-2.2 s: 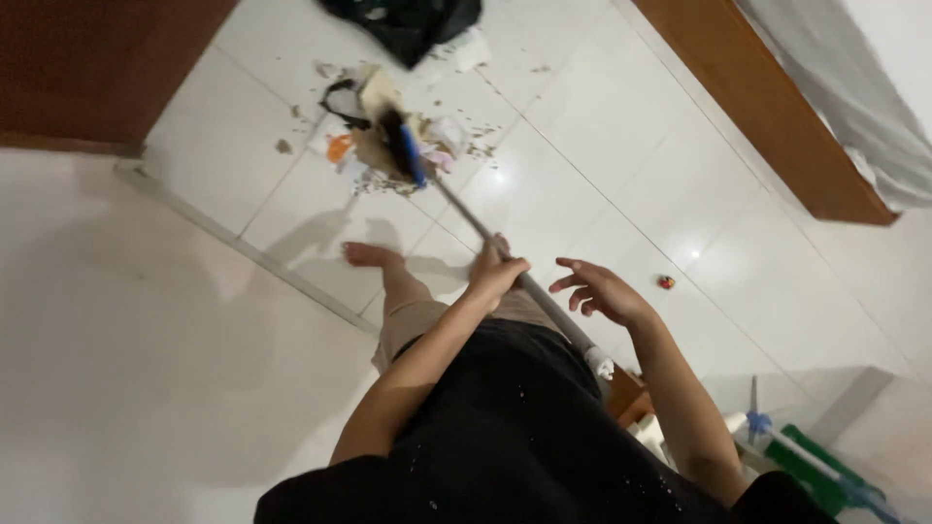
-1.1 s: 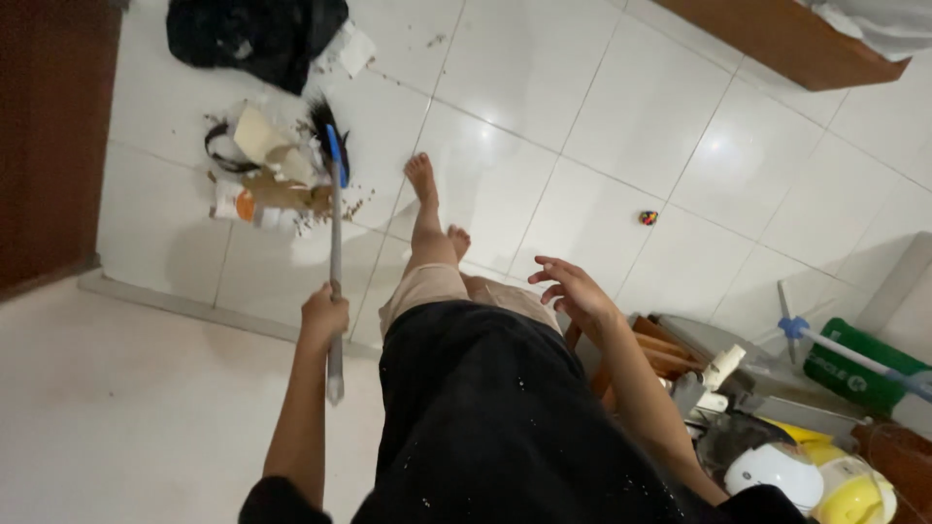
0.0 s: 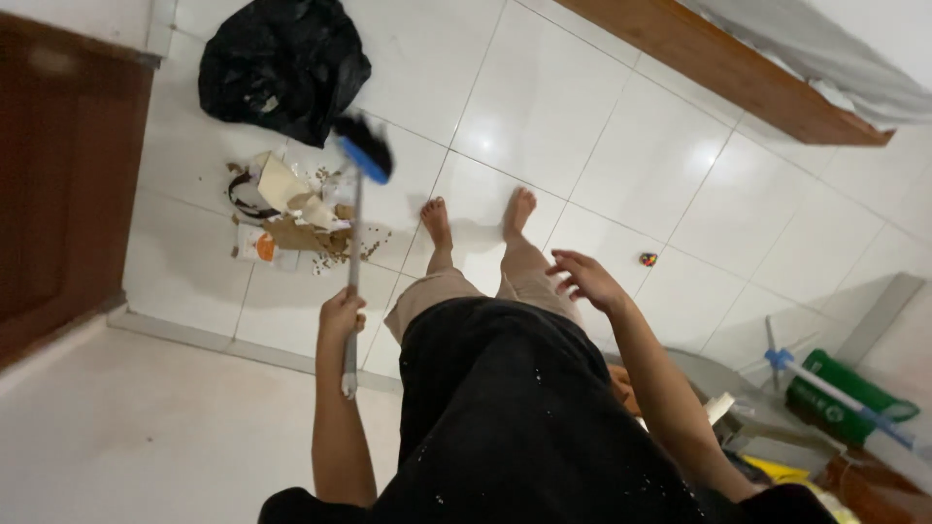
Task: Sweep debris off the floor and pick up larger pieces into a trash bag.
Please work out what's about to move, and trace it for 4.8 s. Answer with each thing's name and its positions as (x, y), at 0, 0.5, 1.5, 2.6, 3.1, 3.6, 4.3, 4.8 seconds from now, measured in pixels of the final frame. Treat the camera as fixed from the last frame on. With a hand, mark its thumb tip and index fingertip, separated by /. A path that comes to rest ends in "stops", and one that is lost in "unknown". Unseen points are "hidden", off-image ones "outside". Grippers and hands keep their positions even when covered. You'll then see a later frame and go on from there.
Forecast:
broom with blue head and grey handle: (355, 240) (429, 207) (405, 187) (331, 143) outside (327, 12) outside outside
black trash bag: (282, 68) (282, 68) (282, 68) (201, 89) (178, 101) stops
crumpled white plastic bag: hidden hidden hidden outside outside outside (181, 39) (181, 39)
left hand: (357, 294)/(352, 288) (441, 286)/(426, 273) (440, 244)/(417, 243) (377, 189)/(368, 192) outside (378, 52)/(369, 68) outside (263, 27)/(263, 44)
right hand: (555, 257)/(552, 253) (614, 195)/(611, 196) (634, 82)/(635, 88) outside outside outside outside outside

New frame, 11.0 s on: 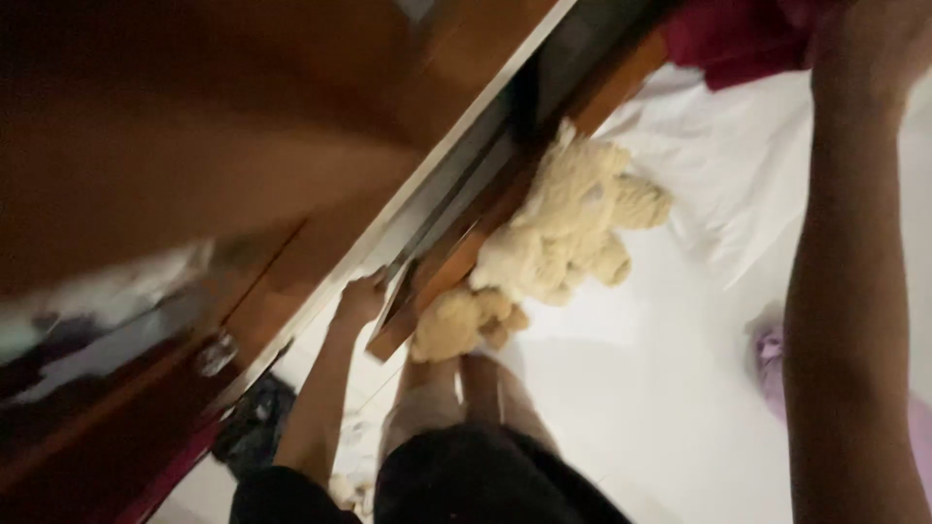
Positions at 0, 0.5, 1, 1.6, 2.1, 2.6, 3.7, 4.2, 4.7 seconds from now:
broom with blue head and grey handle: (463, 186) (344, 347) (304, 448) (353, 397) (289, 504) (366, 463) (381, 510) outside outside
left hand: (384, 279)/(388, 271) (291, 454)/(301, 433) outside (347, 481)/(345, 453) outside outside outside outside outside

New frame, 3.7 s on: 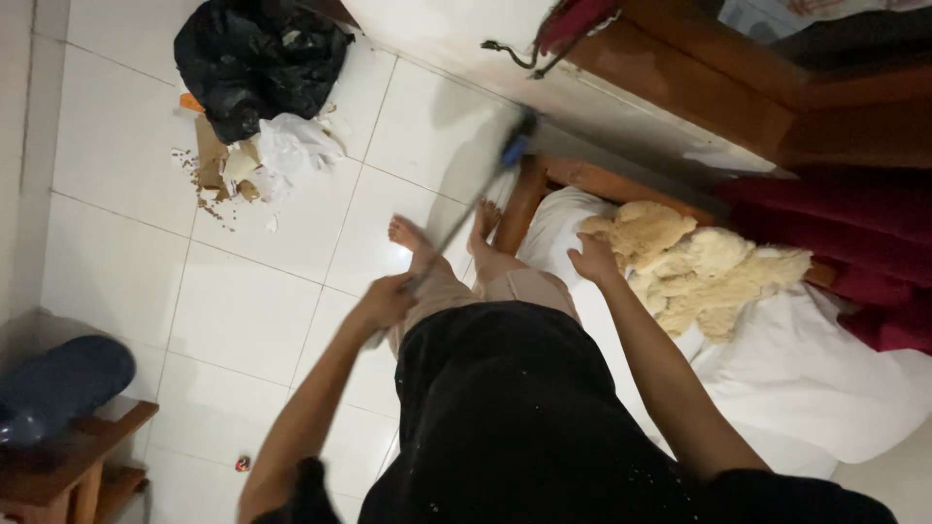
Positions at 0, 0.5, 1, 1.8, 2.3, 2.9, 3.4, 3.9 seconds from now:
broom with blue head and grey handle: (460, 221) (331, 171) (331, 256) (317, 240) (382, 292) (378, 255) (342, 352) (328, 341)
left hand: (417, 296)/(414, 279) (317, 233)/(320, 228) (301, 327)/(307, 310) (344, 301)/(354, 293) (378, 317)/(374, 309) (416, 330)/(417, 327) (383, 357)/(383, 348) (407, 412)/(411, 405)
right hand: (567, 248)/(575, 233) (526, 256)/(535, 240) (497, 263)/(510, 247) (376, 246)/(388, 243) (442, 288)/(449, 284) (418, 229)/(413, 215) (375, 319)/(371, 303) (352, 319)/(349, 308)

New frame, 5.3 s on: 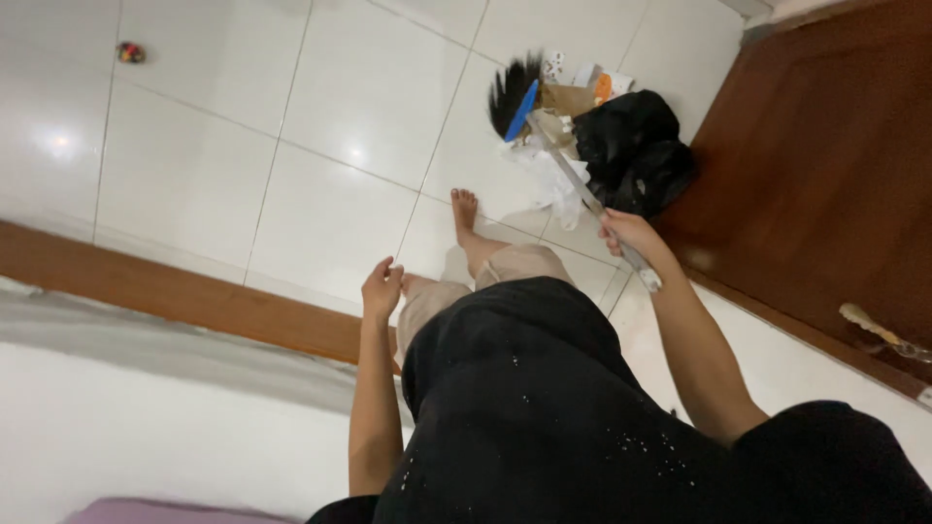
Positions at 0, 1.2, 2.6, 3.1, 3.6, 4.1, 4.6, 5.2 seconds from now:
broom with blue head and grey handle: (568, 172) (547, 108) outside outside (590, 32) outside (660, 133) (668, 179)
pile of cardboard and paper scraps: (561, 111) (551, 62) (581, 28) (581, 28) (588, 44) (581, 86) stops
white and orange packet: (599, 84) (599, 84) (599, 84) (599, 84) (619, 71) (603, 83) stops
left hand: (399, 265)/(391, 258) (302, 38)/(302, 31) outside outside outside outside outside outside
right hand: (597, 218)/(601, 208) (555, 161)/(563, 155) (601, 50)/(599, 41) outside (573, 65)/(572, 85) outside/(706, 7) (620, 153)/(608, 149) (624, 180)/(618, 175)

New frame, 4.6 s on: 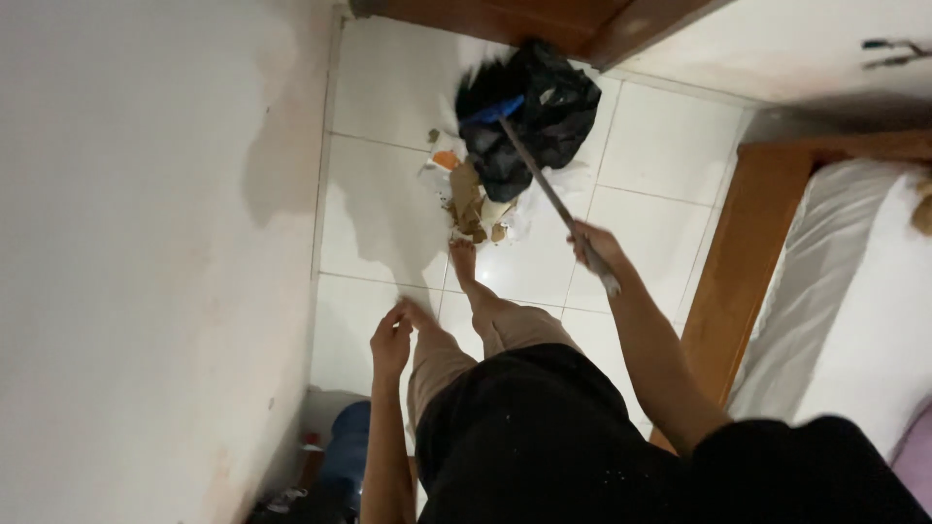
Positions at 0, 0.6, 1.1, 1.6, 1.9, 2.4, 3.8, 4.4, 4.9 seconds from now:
broom with blue head and grey handle: (539, 175) (588, 159) (546, 207) (544, 135) (511, 202) (452, 181) outside (293, 8) (293, 8)
black trash bag: (533, 119) (533, 119) (533, 119) (533, 119) (562, 188) stops
left hand: (405, 320)/(399, 306) (421, 241)/(419, 232) (383, 202)/(386, 194) (399, 203)/(401, 194) (389, 212)/(389, 204) (441, 236)/(446, 225) outside (378, 68)/(368, 55) (511, 228)/(511, 212)
right hand: (571, 224)/(565, 230) (601, 219)/(591, 218) (548, 271)/(543, 269) (546, 194)/(535, 198) (516, 262)/(507, 269) (471, 250)/(470, 245) (514, 275)/(524, 276) (505, 271)/(516, 270) (533, 273)/(539, 264)

